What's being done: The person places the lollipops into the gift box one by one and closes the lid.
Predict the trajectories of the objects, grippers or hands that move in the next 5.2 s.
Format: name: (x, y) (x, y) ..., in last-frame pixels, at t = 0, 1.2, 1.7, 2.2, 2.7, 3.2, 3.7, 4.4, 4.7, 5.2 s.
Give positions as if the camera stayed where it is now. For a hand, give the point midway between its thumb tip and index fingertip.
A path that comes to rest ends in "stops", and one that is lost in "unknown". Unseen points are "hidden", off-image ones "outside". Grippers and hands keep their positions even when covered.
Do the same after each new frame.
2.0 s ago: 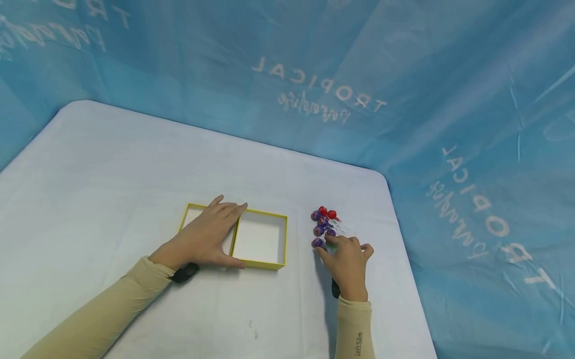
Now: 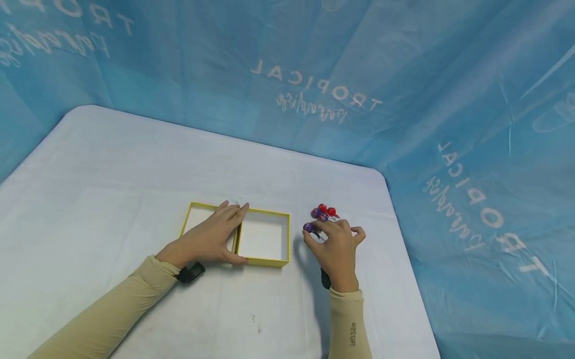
purple lollipop: (308, 227) (252, 242) (248, 242) stops
right hand: (309, 227) (252, 244) (248, 247) (242, 250) (242, 252) (244, 249) (245, 247) (267, 227) (287, 226) (313, 226)

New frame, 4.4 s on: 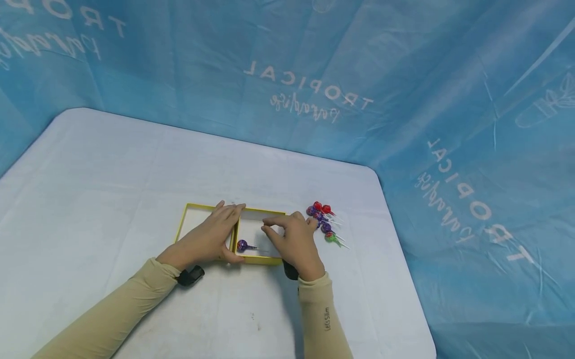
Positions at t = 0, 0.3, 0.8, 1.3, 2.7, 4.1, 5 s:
green lollipop: (331, 237) (331, 237) hidden hidden (331, 237) (316, 226) (307, 225)
right hand: (264, 226) (283, 224) (309, 223) (330, 228) (333, 237) (318, 228) (308, 226)

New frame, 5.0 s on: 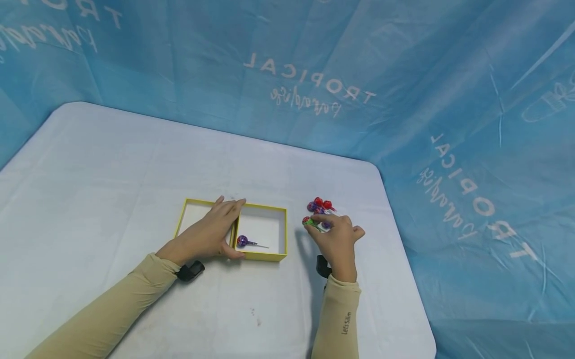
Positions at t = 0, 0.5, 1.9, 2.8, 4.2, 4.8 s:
green lollipop: (307, 221) (302, 221) (265, 226) (249, 223) (245, 225) (245, 232)
right hand: (309, 222) (304, 222) (267, 227) (248, 225) (242, 235) (253, 221)

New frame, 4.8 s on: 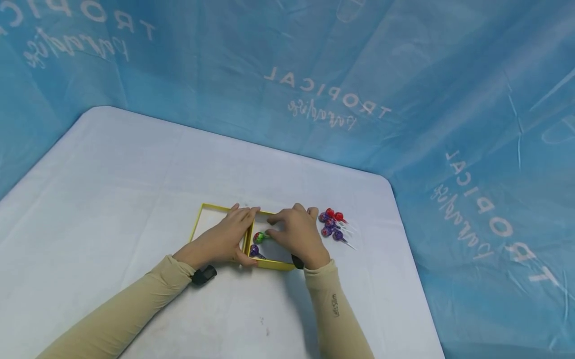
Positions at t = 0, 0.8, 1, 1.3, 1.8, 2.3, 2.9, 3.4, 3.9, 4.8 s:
right hand: (267, 227) (310, 219) (317, 220) (330, 221) (340, 226) (346, 232) (344, 235) stops

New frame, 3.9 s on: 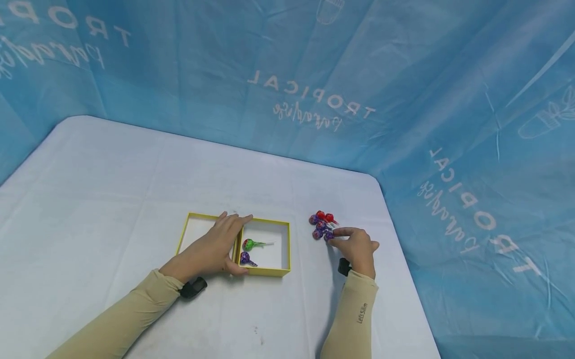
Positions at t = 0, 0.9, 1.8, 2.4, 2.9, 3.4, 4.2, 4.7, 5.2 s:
purple lollipop: (329, 235) (328, 232) (302, 217) (274, 215) (264, 218) (256, 227) (250, 234) (249, 235) (247, 240)
right hand: (333, 238) (331, 234) (304, 219) (277, 217) (265, 221) (257, 230) (251, 237) (248, 238) (247, 242)

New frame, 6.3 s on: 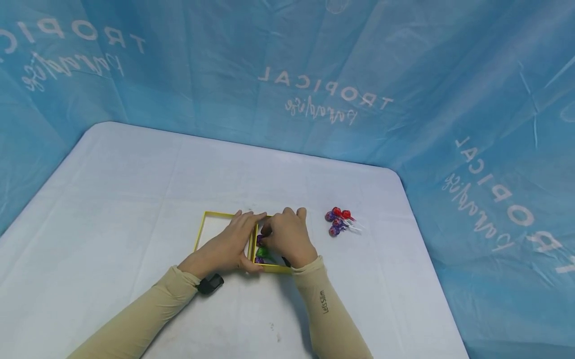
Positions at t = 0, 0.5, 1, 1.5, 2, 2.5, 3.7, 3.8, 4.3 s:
purple lollipop: (333, 231) (333, 231) (333, 231) (333, 231) (335, 230) (334, 231) (328, 230) (327, 229) (318, 212)
right hand: (262, 240) (275, 225) (316, 215) (340, 225) (340, 229) (337, 232) (330, 231) (329, 229) (319, 214)

